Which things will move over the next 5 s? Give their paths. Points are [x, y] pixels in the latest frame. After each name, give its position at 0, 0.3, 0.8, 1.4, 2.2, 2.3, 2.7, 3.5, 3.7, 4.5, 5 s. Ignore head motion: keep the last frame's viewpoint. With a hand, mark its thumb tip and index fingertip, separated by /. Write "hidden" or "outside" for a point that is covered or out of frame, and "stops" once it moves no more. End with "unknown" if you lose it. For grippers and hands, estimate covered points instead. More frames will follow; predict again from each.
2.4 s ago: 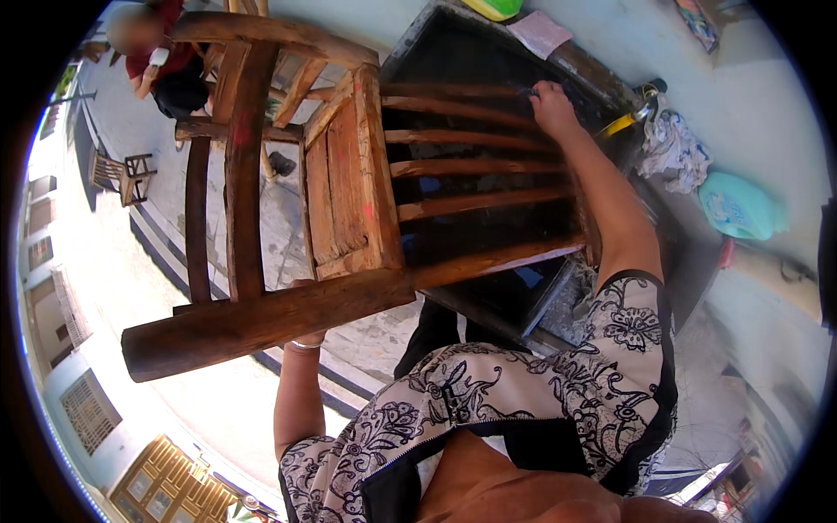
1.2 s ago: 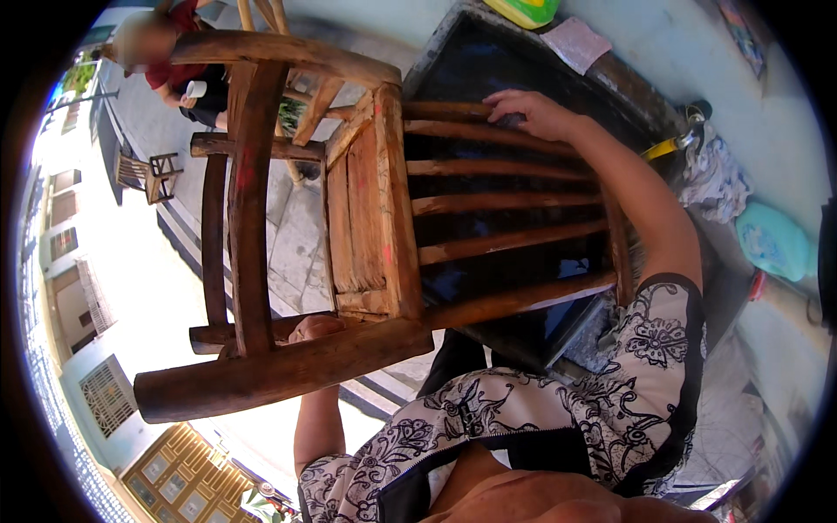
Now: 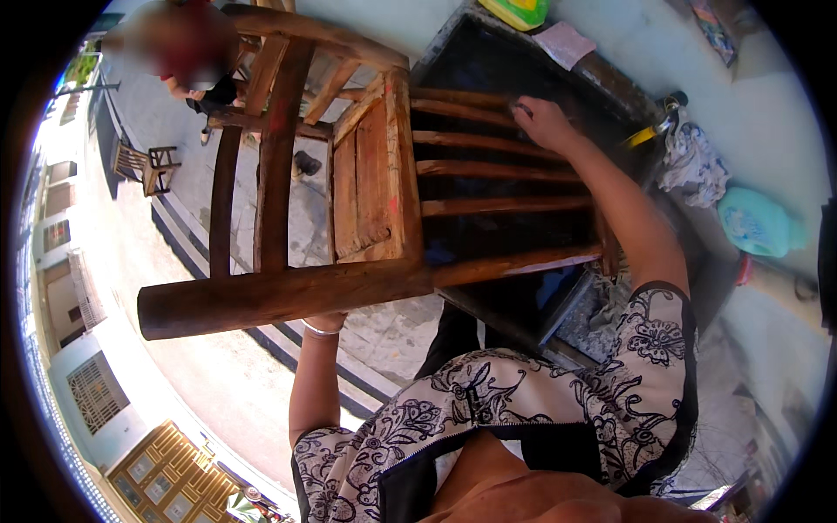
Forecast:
small dark scouring pad: [518, 107] [438, 90] [454, 100] [465, 129] [498, 121] [537, 123] [437, 147] [545, 150] [546, 142] [490, 174] [553, 169]
left hand: [347, 298]/[327, 263] [356, 294]/[326, 256] [359, 283]/[340, 257] [364, 270]/[337, 243] [360, 265]/[331, 240] [361, 263]/[332, 239] [365, 261]/[334, 237] [370, 257]/[341, 244] [371, 256]/[341, 242] [366, 255]/[335, 232] [363, 253]/[331, 227]
right hand: [513, 111]/[517, 114] [443, 92]/[451, 93] [447, 104]/[450, 97] [452, 127]/[455, 120] [485, 117]/[494, 120] [520, 114]/[527, 117] [430, 147]/[434, 135] [535, 142]/[544, 146] [538, 139]/[547, 145] [474, 167]/[482, 161] [544, 167]/[552, 168]

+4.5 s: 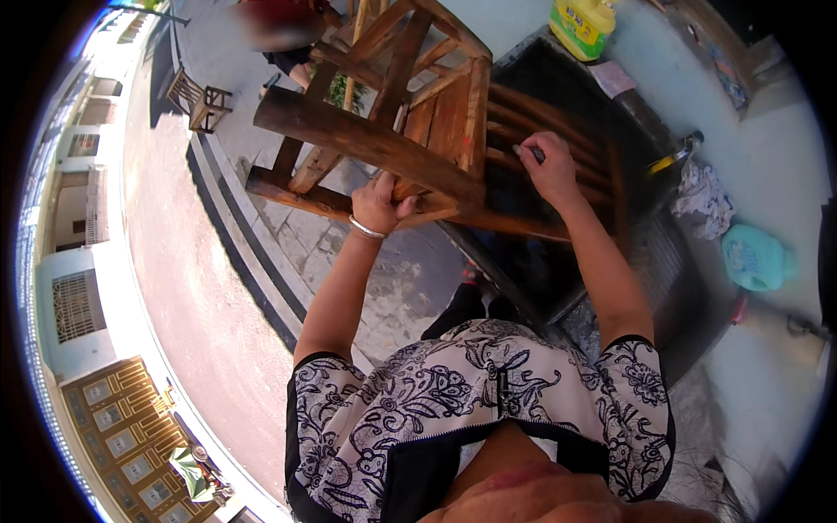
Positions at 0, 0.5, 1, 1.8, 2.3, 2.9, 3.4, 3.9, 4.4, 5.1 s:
wooden slat-back chair: [447, 128] [446, 128] [445, 124] [445, 128] [442, 127] [437, 142] [443, 129] [441, 126] [446, 130] [446, 139]
small dark scouring pad: [534, 153] [583, 171] [601, 184] [578, 124] [562, 91] [526, 95] [614, 125] [664, 206] hidden hidden
left hand: [417, 192]/[395, 168] [415, 191]/[393, 163] [407, 193]/[384, 160] [397, 208]/[384, 191] [403, 209]/[388, 195] [381, 235]/[371, 203] [410, 211]/[392, 188] [412, 188]/[391, 163] [414, 180]/[395, 163] [432, 183]/[408, 170]
right hand: [523, 144]/[529, 143] [576, 167]/[582, 171] [591, 177]/[596, 179] [616, 183]/[625, 180] [550, 93]/[556, 83] [519, 101]/[519, 93] [608, 126]/[613, 115] [660, 207]/[665, 195] [658, 243]/[663, 240] [676, 248]/[679, 247]

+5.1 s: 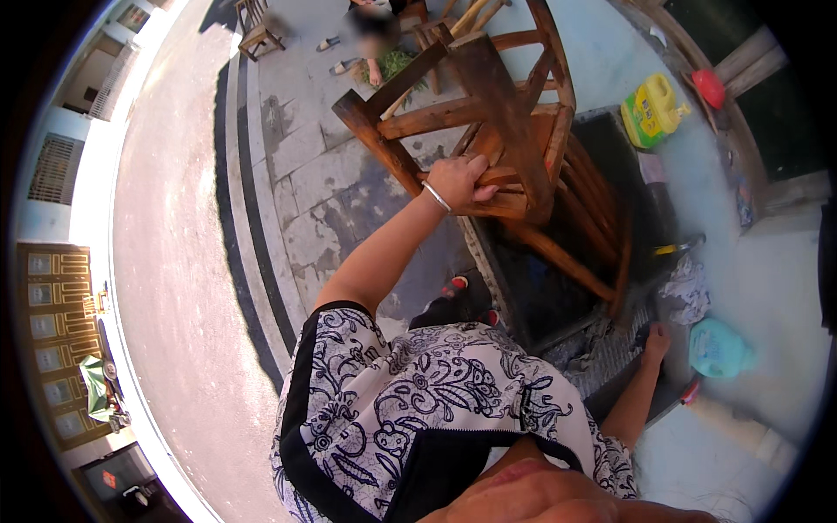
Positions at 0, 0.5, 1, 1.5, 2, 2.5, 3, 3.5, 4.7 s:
left hand: [492, 187]/[475, 168] [483, 185]/[471, 164] [477, 185]/[465, 162] [481, 186]/[467, 163] [490, 191]/[476, 172] [502, 197]/[484, 179] [511, 205]/[495, 186] [511, 186]/[495, 167] [519, 211]/[523, 182]
right hand: [650, 322]/[652, 323] [635, 326]/[637, 327] [603, 343]/[607, 342] [611, 344]/[618, 345] [638, 296]/[645, 287] [578, 252]/[572, 252] [586, 258]/[578, 258] [572, 259]/[589, 249] [532, 140]/[579, 127]

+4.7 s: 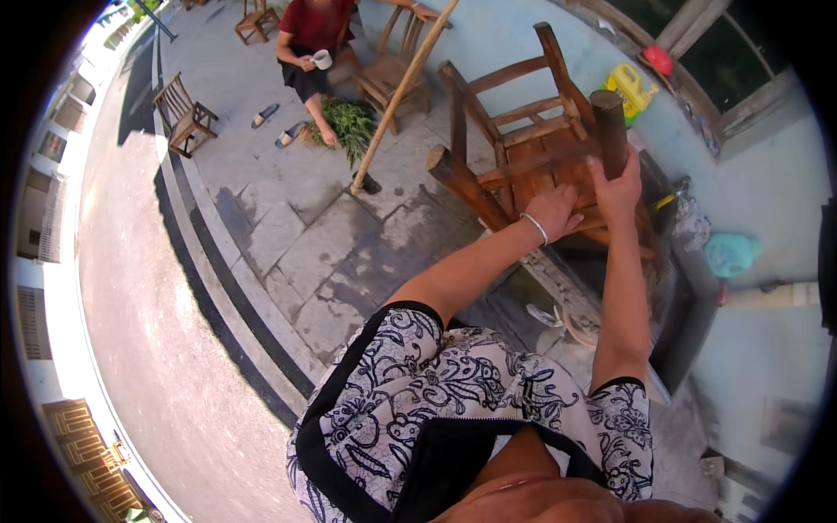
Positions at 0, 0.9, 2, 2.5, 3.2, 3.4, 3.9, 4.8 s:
wooden slat-back chair: [560, 167] [563, 179] [562, 192] [566, 189] [552, 186] [553, 193] [556, 210] [578, 213]
left hand: [578, 219]/[573, 193] [426, 157]/[452, 165] [442, 230]/[454, 221] [446, 235]/[457, 222] [451, 258]/[461, 247] [451, 267]/[459, 257] [460, 288]/[469, 278] [603, 114]/[581, 128]
right hand: [591, 160]/[619, 140] [599, 177]/[619, 161] [586, 279]/[596, 237] [574, 241]/[571, 243] [569, 257]/[588, 243] [567, 266]/[573, 265] [570, 280]/[582, 271] [581, 288]/[590, 282]

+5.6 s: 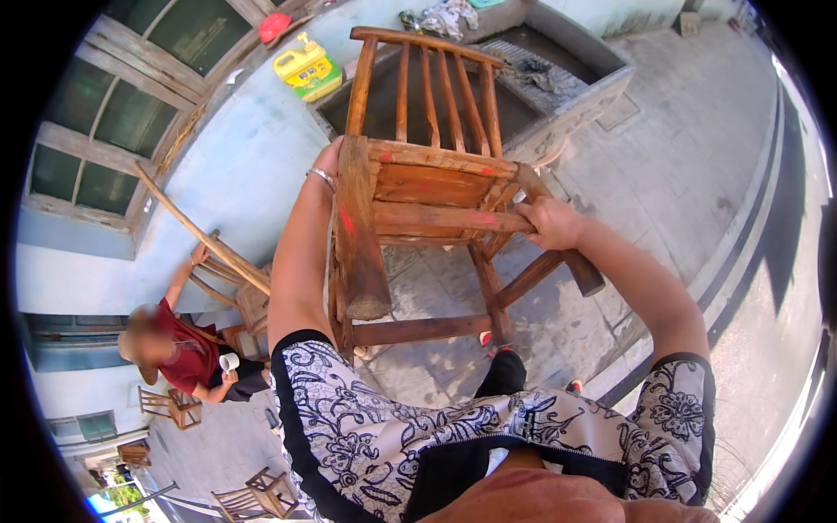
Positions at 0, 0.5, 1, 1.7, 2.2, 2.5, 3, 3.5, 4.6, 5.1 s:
wooden slat-back chair: [434, 190] [415, 195] [328, 168] [342, 210] [336, 272] [333, 277] [345, 259] [352, 238] [314, 318] [331, 275]
left hand: [351, 131]/[368, 140] [290, 162]/[301, 165] [240, 256]/[249, 259] [349, 298]/[353, 298] [382, 346]/[390, 341] [373, 351]/[379, 347] [381, 337]/[380, 338] [393, 321]/[391, 319] [424, 306]/[373, 294] [434, 272]/[387, 267]
right hand: [529, 236]/[520, 218] [535, 221]/[526, 205] [472, 44]/[457, 51] [350, 53]/[327, 60] [282, 159]/[288, 163] [276, 170]/[281, 176] [343, 123]/[315, 153] [471, 228]/[448, 199] [461, 157]/[444, 139] [552, 137]/[546, 117]

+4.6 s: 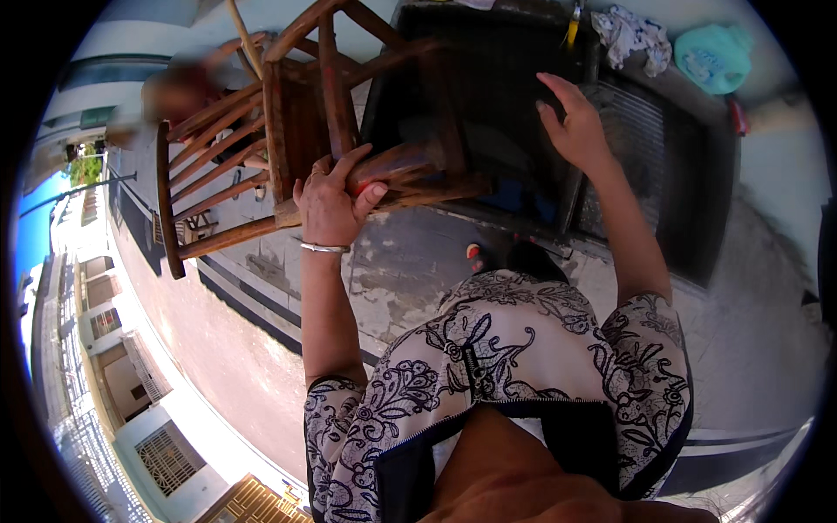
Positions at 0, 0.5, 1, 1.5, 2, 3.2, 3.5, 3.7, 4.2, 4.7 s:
wooden slat-back chair: [298, 131] [334, 105] [335, 98] [312, 119] [312, 109] [303, 106] [299, 111] [303, 107] [297, 107] [288, 114]
gray cleaning cloth: hidden [607, 115] [607, 115] [629, 82] [494, 72] [418, 73] [398, 77] [416, 83] [373, 67] [373, 78]
left hand: [392, 191]/[365, 148] [420, 171]/[392, 135] [429, 173]/[392, 146] [427, 175]/[390, 151] [435, 173]/[399, 133] [443, 169]/[410, 134] [450, 152]/[417, 114] [452, 152]/[420, 116] [461, 174]/[426, 135] [460, 188]/[427, 150]
right hand: [544, 109]/[543, 81] [638, 178]/[649, 161] [620, 135]/[639, 111] [628, 93]/[637, 82] [511, 31]/[489, 32] [412, 46]/[380, 60] [401, 50]/[363, 66] [420, 79]/[389, 97] [378, 71]/[374, 51] [373, 97]/[358, 87]

